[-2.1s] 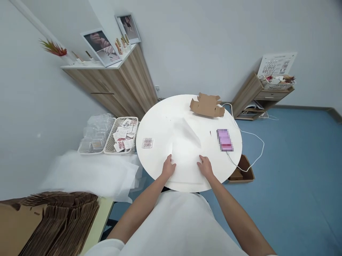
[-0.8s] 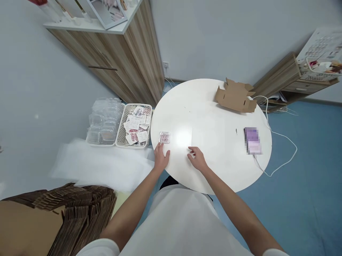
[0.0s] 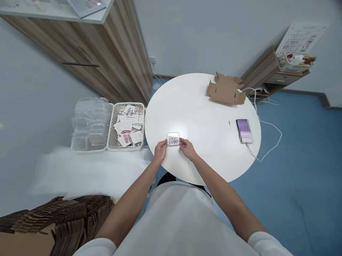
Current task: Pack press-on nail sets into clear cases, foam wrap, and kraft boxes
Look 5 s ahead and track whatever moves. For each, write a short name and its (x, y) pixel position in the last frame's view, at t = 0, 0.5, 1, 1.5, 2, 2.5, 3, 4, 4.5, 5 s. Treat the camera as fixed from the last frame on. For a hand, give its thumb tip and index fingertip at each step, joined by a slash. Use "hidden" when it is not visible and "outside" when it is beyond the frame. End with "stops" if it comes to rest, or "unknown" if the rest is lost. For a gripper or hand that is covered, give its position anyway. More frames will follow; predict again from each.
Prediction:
white foam wrap sheet: (200, 142) (200, 142) (200, 142) (203, 144) (203, 144) (204, 143) (204, 143) (202, 145) (202, 146) (202, 156)
clear case of press-on nails: (173, 139) (209, 157) (208, 159) (208, 159) (208, 159) (208, 163) (208, 164) (205, 164) (207, 164) hidden
left hand: (166, 145)/(168, 139) (203, 162)/(206, 157) (203, 168)/(204, 161) (204, 177)/(204, 174) (200, 170)/(201, 169) (199, 165)/(204, 163) (206, 175)/(206, 168) (200, 163)/(197, 163) (201, 164)/(199, 157) (207, 179)/(205, 172)
right hand: (182, 148)/(179, 138) (221, 167)/(214, 158) (220, 170)/(217, 163) (217, 173)/(214, 173) (222, 171)/(219, 173) (217, 168)/(213, 164) (212, 174)/(212, 168) (212, 161)/(212, 162) (217, 165)/(215, 159) (212, 180)/(211, 173)

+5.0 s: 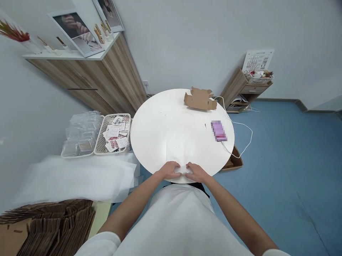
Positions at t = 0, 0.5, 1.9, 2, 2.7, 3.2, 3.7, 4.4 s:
white foam wrap sheet: (181, 156) (180, 153) (180, 153) (182, 152) (180, 151) stops
left hand: (181, 174)/(181, 169) (171, 157)/(170, 159) (180, 167)/(183, 161) (182, 166)/(185, 160) (183, 170)/(187, 163) (175, 164)/(164, 160) (180, 161)/(179, 158) (180, 165)/(183, 158)
right hand: (186, 175)/(186, 169) (188, 156)/(188, 154) (193, 158)/(194, 158) (194, 157)/(195, 157) (191, 162)/(189, 152) (189, 163)/(186, 151) (185, 163)/(182, 153) (184, 158)/(183, 154)

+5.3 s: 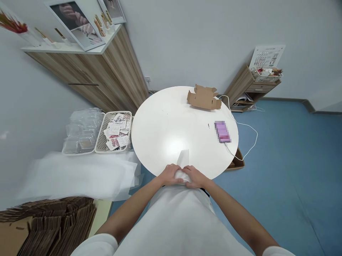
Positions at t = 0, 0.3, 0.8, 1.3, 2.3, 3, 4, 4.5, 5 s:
white foam wrap sheet: (183, 166) (183, 160) (182, 157) (182, 157) (155, 140) (141, 130) stops
kraft cardboard mailer box: (13, 236) (13, 236) (13, 236) (13, 236) (13, 236) (13, 236) (13, 236) (13, 236) outside
left hand: (183, 180)/(183, 169) (179, 167)/(179, 164) (177, 161)/(176, 159) (178, 160)/(175, 156) (150, 147)/(149, 142) (141, 138)/(138, 130) (149, 171)/(149, 166) (78, 220)/(68, 212) outside
right hand: (187, 183)/(181, 170) (186, 160)/(185, 166) (186, 157)/(187, 157) (188, 158)/(188, 155) (158, 147)/(158, 140) (143, 135)/(145, 129) (163, 160)/(164, 158) (118, 187)/(117, 184) (23, 232)/(35, 221)

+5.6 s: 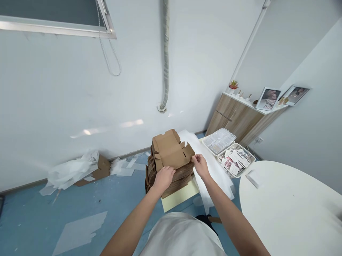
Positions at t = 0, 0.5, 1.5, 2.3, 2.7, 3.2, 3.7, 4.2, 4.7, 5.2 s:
kraft cardboard mailer box: (172, 151) (175, 150) (271, 197) outside outside (301, 254) (289, 249) (296, 254) (292, 248) (284, 242)
left hand: (175, 172)/(175, 172) (176, 171)/(179, 170) (250, 203)/(242, 193) (281, 231)/(275, 216) (287, 245)/(280, 220) outside outside outside/(307, 249) outside/(281, 223) (264, 226)/(266, 223)
right hand: (194, 158)/(194, 158) (199, 160)/(200, 154) outside outside outside outside outside outside outside outside

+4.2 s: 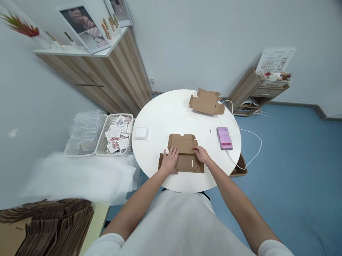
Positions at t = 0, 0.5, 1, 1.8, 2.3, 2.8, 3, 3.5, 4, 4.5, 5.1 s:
kraft cardboard mailer box: (182, 154) (179, 155) (176, 156) (176, 159) (176, 159) (177, 159) (178, 157) stops
left hand: (177, 173)/(180, 150) (172, 173)/(162, 154) (158, 167)/(160, 161) (161, 166)/(161, 162) (168, 170)/(162, 157) (171, 181)/(168, 155) (172, 180)/(168, 155) (172, 180)/(167, 155) (173, 180)/(169, 155) (175, 179)/(169, 155) (167, 169)/(167, 163)
right hand: (195, 151)/(192, 147) (188, 174)/(185, 155) (185, 175)/(183, 155) (182, 182)/(179, 159) (184, 181)/(181, 159) (187, 172)/(194, 156) (197, 169)/(204, 160) (197, 169)/(194, 160) (199, 170)/(197, 153) (189, 170)/(192, 154) (191, 167)/(191, 161)

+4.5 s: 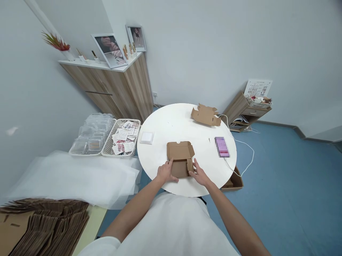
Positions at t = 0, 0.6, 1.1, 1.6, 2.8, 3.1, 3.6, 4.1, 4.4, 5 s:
white foam wrap sheet: (146, 137) (146, 137) (146, 137) (146, 137) (147, 138) (149, 141) (162, 154) (190, 159) stops
kraft cardboard mailer box: (181, 159) (182, 160) (183, 159) (188, 155) (190, 150) stops
left hand: (178, 182)/(173, 159) (171, 173)/(170, 167) (173, 171)/(172, 165) (177, 174)/(176, 165) (145, 142)/(141, 136) (146, 142)/(144, 139) (156, 155)/(156, 153) (185, 161)/(186, 157) (185, 167)/(185, 158) (180, 160)/(180, 154)
right hand: (192, 172)/(194, 159) (193, 171)/(193, 166) (193, 170)/(194, 165) (199, 171)/(199, 167) (155, 143)/(157, 141) (151, 142)/(154, 139) (167, 156)/(168, 155) (197, 163)/(196, 161) (196, 166)/(194, 161) (200, 163)/(200, 156)

